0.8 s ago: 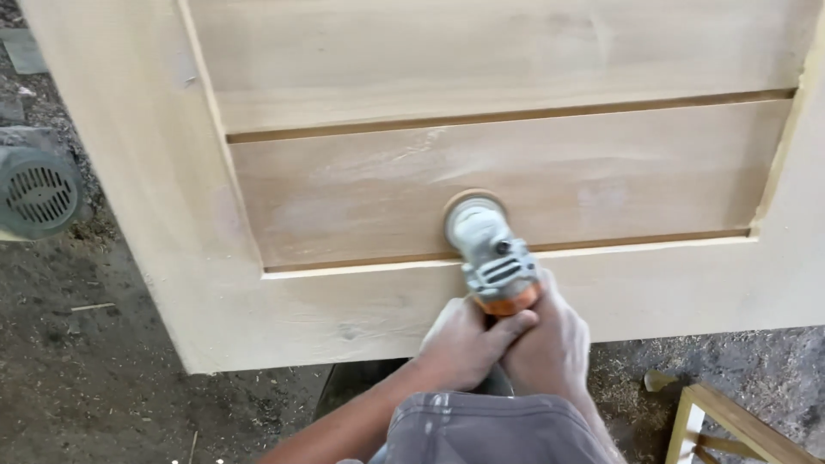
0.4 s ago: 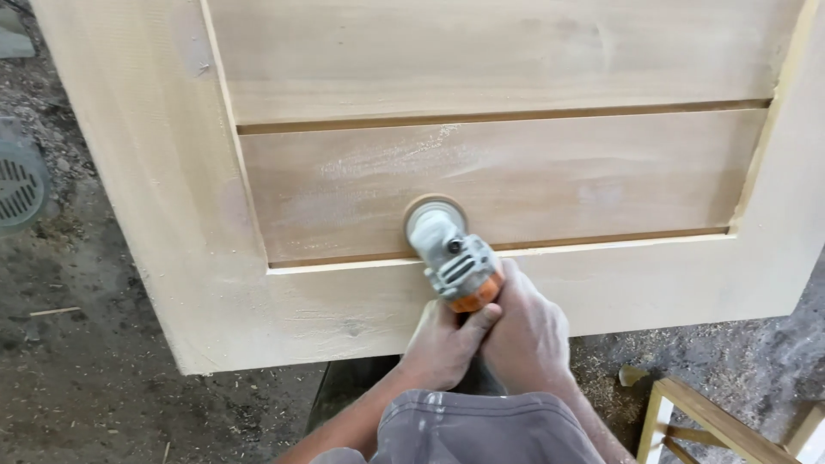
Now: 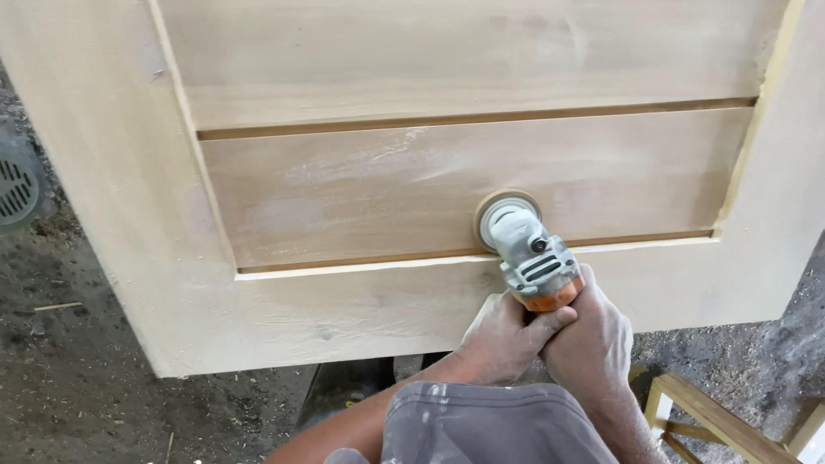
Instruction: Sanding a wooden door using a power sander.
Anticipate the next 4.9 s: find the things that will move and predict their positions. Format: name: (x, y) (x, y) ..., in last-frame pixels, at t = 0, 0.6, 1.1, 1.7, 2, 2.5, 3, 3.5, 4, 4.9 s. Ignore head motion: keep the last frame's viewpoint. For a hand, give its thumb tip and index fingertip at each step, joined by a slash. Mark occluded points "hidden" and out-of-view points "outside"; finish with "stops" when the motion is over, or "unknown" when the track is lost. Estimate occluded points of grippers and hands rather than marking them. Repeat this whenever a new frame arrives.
grey and orange power sander: (531, 258) (708, 233) (484, 244) (443, 251) (575, 244) (687, 213) (500, 216) (317, 228) (332, 208) (357, 205)
left hand: (575, 312)/(560, 300) (749, 288)/(688, 295) (515, 300)/(501, 296) (481, 298)/(485, 282) (613, 298)/(595, 286) (733, 264)/(682, 265) (526, 272)/(511, 274) (351, 268)/(361, 247) (361, 252)/(384, 248) (374, 254)/(399, 246)
right hand: (540, 302)/(555, 279) (669, 276)/(696, 263) (491, 295)/(508, 265) (454, 301)/(476, 274) (571, 298)/(603, 254) (647, 268)/(675, 253) (494, 266)/(524, 229) (341, 273)/(362, 243) (333, 263)/(354, 221) (368, 262)/(389, 218)

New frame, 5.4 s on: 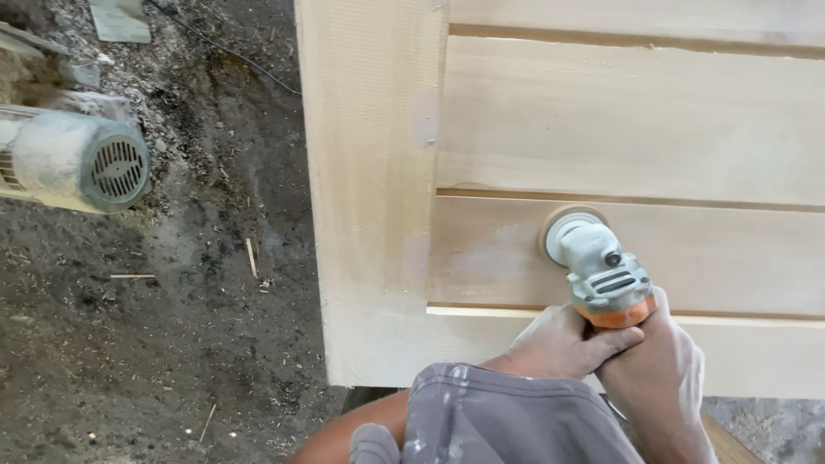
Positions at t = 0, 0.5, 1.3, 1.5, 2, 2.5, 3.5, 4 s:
grey and orange power sander: (602, 272) (500, 238) (514, 219) (501, 226) (570, 219) (507, 245) (510, 225) (617, 208)
left hand: (638, 340)/(627, 318) (545, 296)/(533, 286) (552, 280)/(541, 271) (542, 285)/(533, 274) (603, 282)/(587, 279) (551, 300)/(547, 283) (556, 279)/(547, 268) (653, 275)/(624, 265)
right hand: (597, 326)/(628, 302) (505, 293)/(534, 257) (511, 278)/(548, 249) (501, 291)/(532, 255) (557, 278)/(600, 252) (520, 300)/(545, 263) (515, 282)/(542, 239) (603, 268)/(651, 232)

